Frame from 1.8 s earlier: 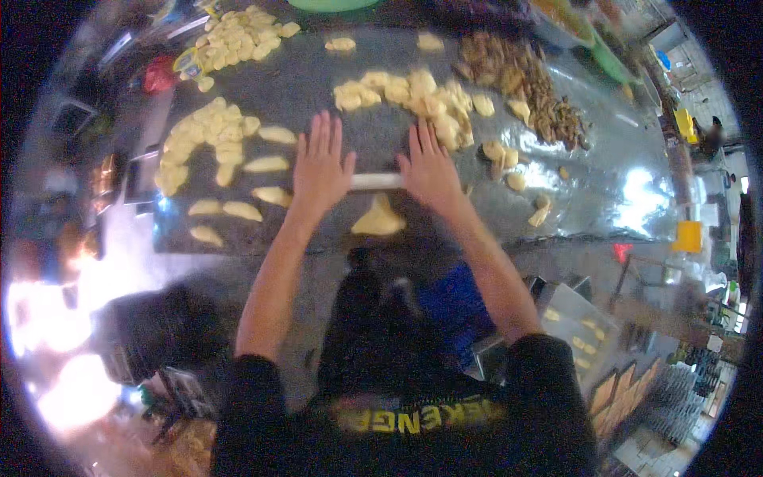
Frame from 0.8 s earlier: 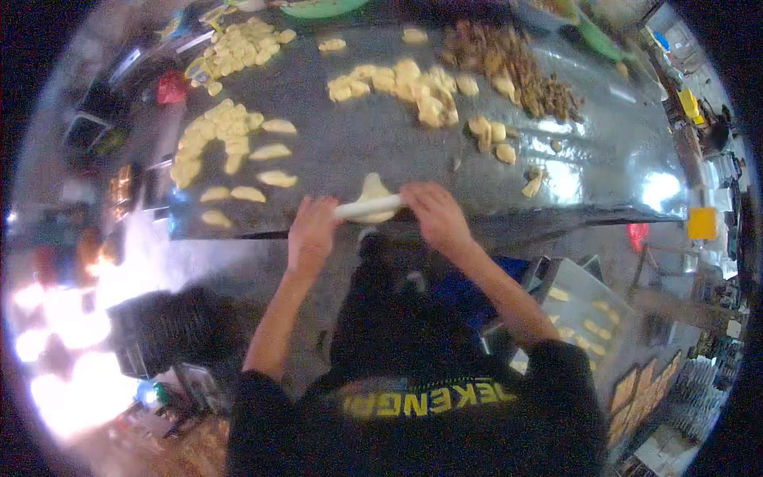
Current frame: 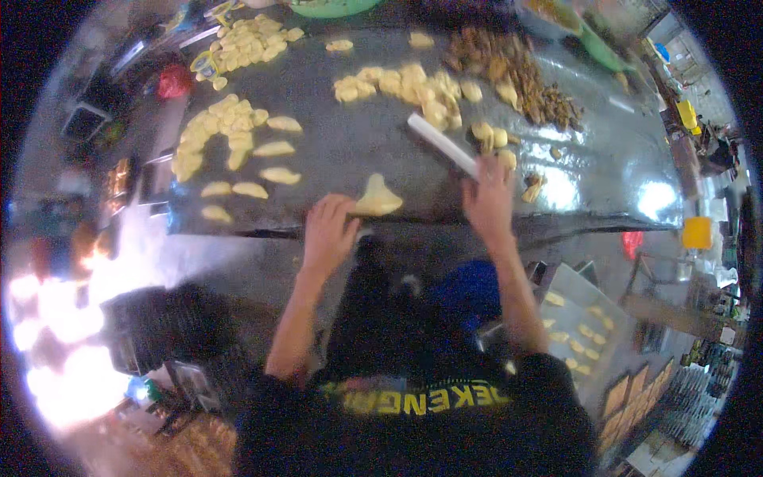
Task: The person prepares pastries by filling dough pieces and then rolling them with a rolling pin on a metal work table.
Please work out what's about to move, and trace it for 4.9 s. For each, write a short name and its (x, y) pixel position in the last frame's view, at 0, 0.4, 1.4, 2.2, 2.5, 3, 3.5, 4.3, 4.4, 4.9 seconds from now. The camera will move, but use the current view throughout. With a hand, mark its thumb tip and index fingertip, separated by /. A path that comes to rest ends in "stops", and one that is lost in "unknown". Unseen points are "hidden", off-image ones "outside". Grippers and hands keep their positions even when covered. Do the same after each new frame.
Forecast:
tapered pastry dough piece: (377, 199) (378, 195) (336, 125) (288, 96) stops
pale dough lump: hidden hidden hidden hidden hidden (376, 87) (366, 42) (385, 90) (382, 116) (388, 182)
left hand: (355, 223)/(351, 199) (357, 207)/(350, 199) (274, 188)/(254, 165) (250, 171)/(238, 152) (320, 128)/(316, 111) (325, 138)/(321, 126) (369, 78)/(358, 55) (366, 106)/(373, 105) (370, 124)/(376, 122) (374, 181)/(388, 170)
right hand: (473, 179)/(477, 158) (395, 208)/(389, 197) (345, 125)/(344, 111) (365, 49)/(377, 45) (358, 81)/(359, 72) (378, 89)/(381, 82) (365, 38)/(369, 29) (394, 83)/(392, 62) (391, 108)/(390, 93) (392, 210)/(402, 177)

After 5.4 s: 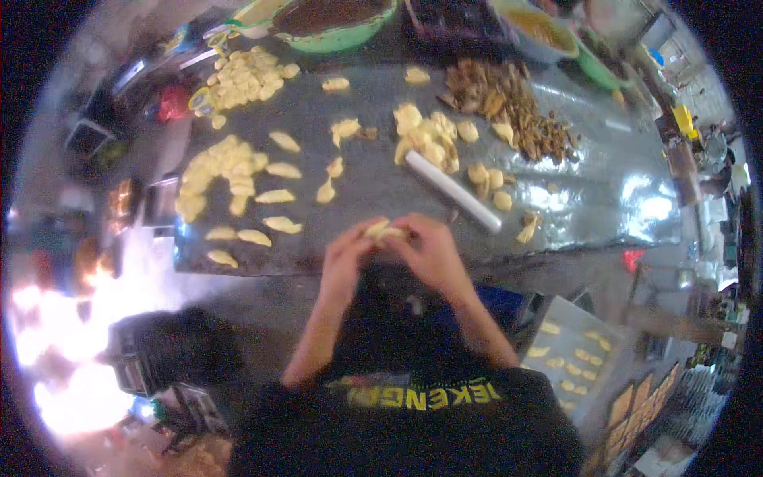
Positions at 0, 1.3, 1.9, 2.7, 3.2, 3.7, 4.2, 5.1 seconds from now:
pale dough lump: (385, 231) (309, 185) (344, 204) (381, 201) (386, 205) (387, 216) (363, 45) (304, 60)
left hand: (377, 241)/(373, 216) (316, 190)/(319, 187) (346, 210)/(339, 197) (379, 213)/(377, 200) (370, 214)/(367, 192) (411, 212)/(411, 201) (346, 197)/(324, 156) (287, 191)/(298, 185)
right hand: (389, 241)/(391, 227) (323, 195)/(334, 202) (383, 163)/(380, 155) (389, 209)/(386, 195) (398, 218)/(397, 198) (414, 211)/(395, 205) (384, 35)/(367, 44) (305, 35)/(304, 66)

